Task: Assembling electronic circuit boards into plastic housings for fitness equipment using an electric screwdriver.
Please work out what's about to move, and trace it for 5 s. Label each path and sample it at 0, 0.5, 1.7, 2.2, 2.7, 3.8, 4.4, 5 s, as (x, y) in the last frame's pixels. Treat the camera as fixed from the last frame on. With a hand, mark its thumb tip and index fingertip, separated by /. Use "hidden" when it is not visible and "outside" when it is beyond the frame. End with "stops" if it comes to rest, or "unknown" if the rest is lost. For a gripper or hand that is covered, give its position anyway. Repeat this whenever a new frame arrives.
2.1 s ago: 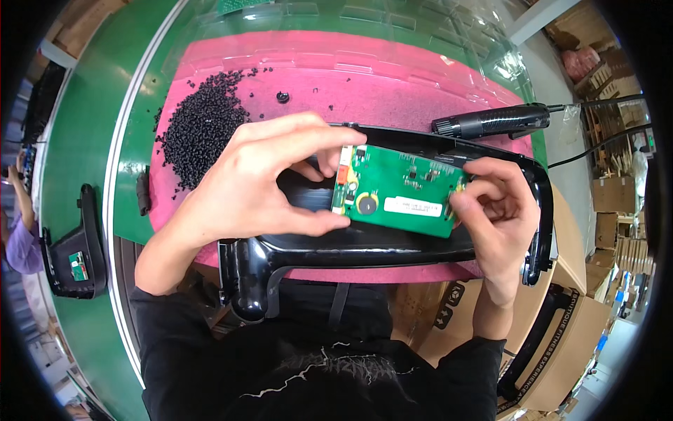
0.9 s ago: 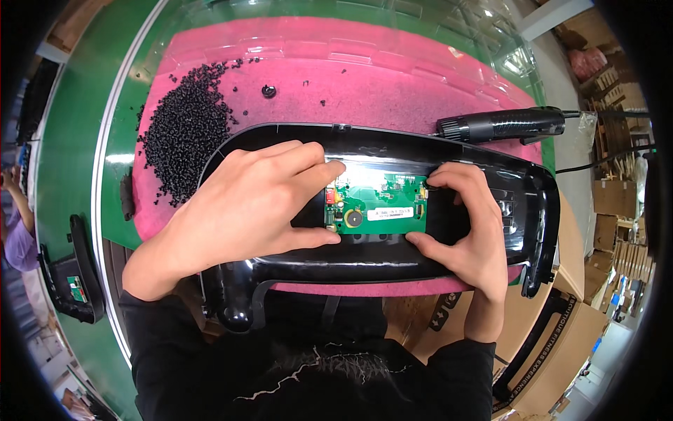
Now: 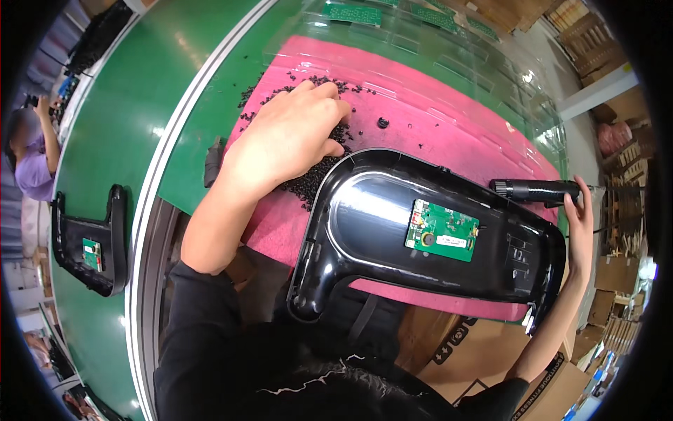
green circuit board: (443, 230) (443, 230) (443, 230) (439, 214) (439, 218) (437, 212) stops
black electric screwdriver: (536, 192) (550, 166) (546, 230) (556, 224) (554, 218) (537, 215) (535, 223) (523, 197)
left hand: (329, 142)/(340, 115) (363, 118)/(368, 108) (428, 196)/(434, 182) (414, 181)/(426, 171) (396, 203)/(422, 199) (421, 206)/(447, 182) (404, 178)/(416, 172) (418, 172)/(407, 170)
right hand: (570, 196)/(577, 178) (585, 158)/(571, 137) (605, 268)/(601, 227) (607, 240)/(585, 194) (590, 216)/(571, 183) (595, 226)/(590, 200) (573, 230)/(575, 207) (518, 209)/(529, 167)

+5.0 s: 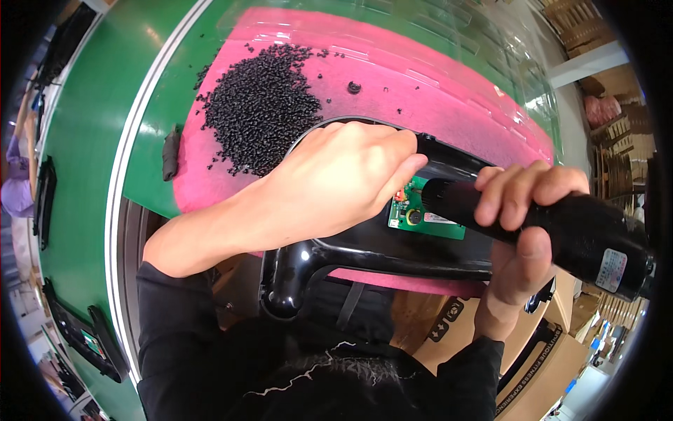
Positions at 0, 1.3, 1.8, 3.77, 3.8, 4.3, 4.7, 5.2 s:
black electric screwdriver: (536, 221) (538, 207) (549, 248) (527, 250) (528, 252) (539, 263) (569, 260) (565, 255)
left hand: (406, 161)/(392, 157) (406, 187)/(402, 176) (414, 204)/(415, 198) (389, 217)/(390, 198) (390, 218)/(391, 198) (406, 225)/(407, 211) (387, 220)/(415, 178) (380, 220)/(413, 184)
right hand: (531, 246)/(546, 179) (547, 200)/(545, 172) (616, 273)/(620, 244) (541, 295)/(551, 219) (556, 299)/(565, 225) (589, 317)/(602, 268) (581, 272)/(585, 229) (577, 267)/(578, 226)

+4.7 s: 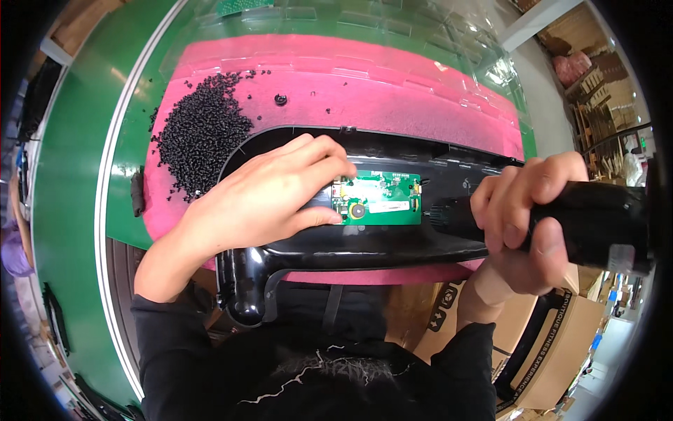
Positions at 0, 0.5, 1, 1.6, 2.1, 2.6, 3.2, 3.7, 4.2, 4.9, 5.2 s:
green circuit board: (377, 198) (381, 198) (379, 199) (379, 201) (379, 201) (379, 201) (272, 273) (30, 251) hidden hidden hidden
black plastic housing: (375, 205) (375, 205) (375, 205) (375, 205) (375, 205) (421, 198) (409, 48) (52, 207) (40, 243) stops
black electric screwdriver: (542, 221) (537, 216) (531, 205) (540, 190) (489, 103) (500, 118) stops
black plastic housing: hidden hidden hidden hidden hidden (536, 349) (511, 334) (522, 332) (555, 333) (616, 263) (512, 241)
left hand: (334, 219)/(353, 172) (329, 220)/(352, 178) (328, 221)/(352, 178) (354, 320)/(360, 302) (362, 412)/(399, 383) (314, 146)/(312, 122) (84, 250)/(69, 229) (50, 277)/(54, 267) (50, 242)/(43, 230) (319, 339)/(263, 315) (388, 279)/(414, 255)
right hand: (550, 231)/(548, 178) (550, 227)/(543, 179) (529, 215)/(523, 176) (555, 189)/(527, 151) (549, 133)/(538, 117) (554, 267)/(570, 264) (478, 299)/(487, 296) (493, 321)/(495, 320) (569, 348)/(570, 350) unknown

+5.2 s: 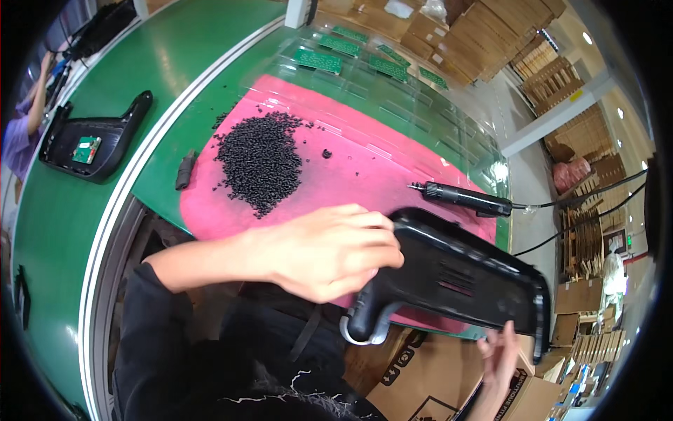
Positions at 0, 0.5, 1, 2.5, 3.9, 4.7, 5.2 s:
black plastic housing: (457, 279) (391, 244) (366, 233) (371, 239) stops
green circuit board: (387, 68) (387, 68) (389, 70) (361, 127) (381, 190) (389, 237) (374, 253)
left hand: (362, 272)/(382, 258) (358, 202)/(381, 179) (337, 185)/(351, 172) (356, 154)/(366, 157) (347, 215)/(379, 186) (343, 243)/(385, 201) (323, 263)/(357, 228)
right hand: (512, 323)/(504, 324) (428, 187)/(433, 161) (379, 91)/(389, 78) (411, 230)/(409, 207) (370, 209)/(376, 189) (436, 245)/(427, 234) (399, 297)/(415, 249)

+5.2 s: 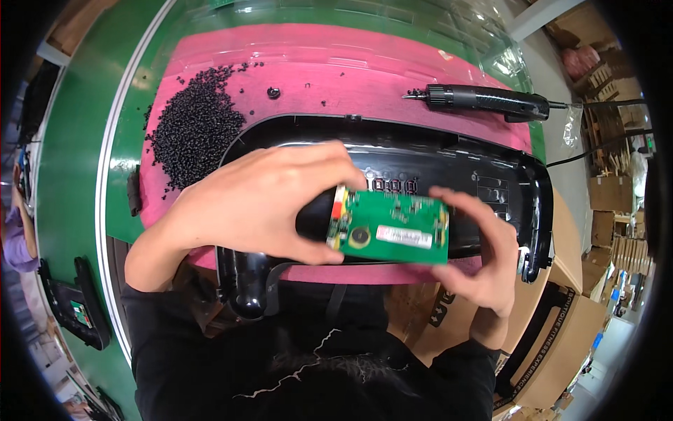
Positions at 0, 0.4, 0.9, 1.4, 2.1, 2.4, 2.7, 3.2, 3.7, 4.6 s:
black electric screwdriver: (486, 102) (486, 102) (486, 102) (486, 102) (486, 65) (538, 109) (513, 142) (507, 159) (550, 196) (523, 190)
green circuit board: (389, 225) (385, 188) stops
left hand: (323, 250)/(357, 188) (330, 216)/(358, 156) (329, 219)/(358, 157) (338, 206)/(351, 150) (315, 101)/(317, 92) (323, 86)/(318, 87) (343, 169)/(335, 149) (340, 175)/(336, 150) (351, 185)/(344, 171) (350, 200)/(350, 180)
right hand: (435, 268)/(447, 198) (433, 223)/(437, 166) (431, 223)/(433, 166) (476, 195)/(492, 134) (499, 41)/(499, 31) (595, 110)/(578, 71) (569, 147)/(552, 93) (554, 173)/(543, 109) (613, 215)/(574, 156) (611, 206)/(571, 156)

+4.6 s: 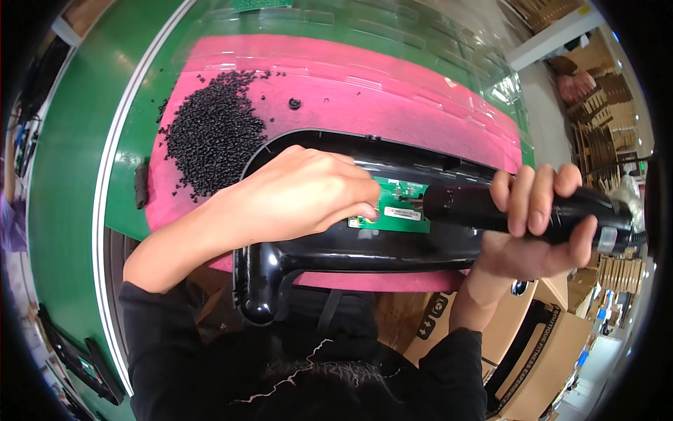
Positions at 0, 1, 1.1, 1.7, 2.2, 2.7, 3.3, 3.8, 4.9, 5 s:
black electric screwdriver: (526, 214) (511, 236) (511, 235) (511, 231) (536, 219) (529, 206) (526, 208) (507, 228) (489, 196) (487, 176)
left hand: (365, 216)/(366, 197) (371, 217)/(371, 200) (373, 214)/(375, 198) (370, 221)/(381, 196) (365, 212)/(372, 200) (354, 214)/(363, 202) (358, 209)/(364, 200) (369, 211)/(370, 195) (363, 183)/(346, 181) (361, 183)/(352, 174)
right hand: (596, 227)/(565, 187) (596, 274)/(579, 229) (593, 274)/(576, 228) (596, 255)/(579, 222) (597, 240)/(571, 181) (579, 206)/(544, 167) (567, 213)/(535, 169) (591, 261)/(575, 219) (522, 195)/(515, 143) (482, 165)/(482, 115)

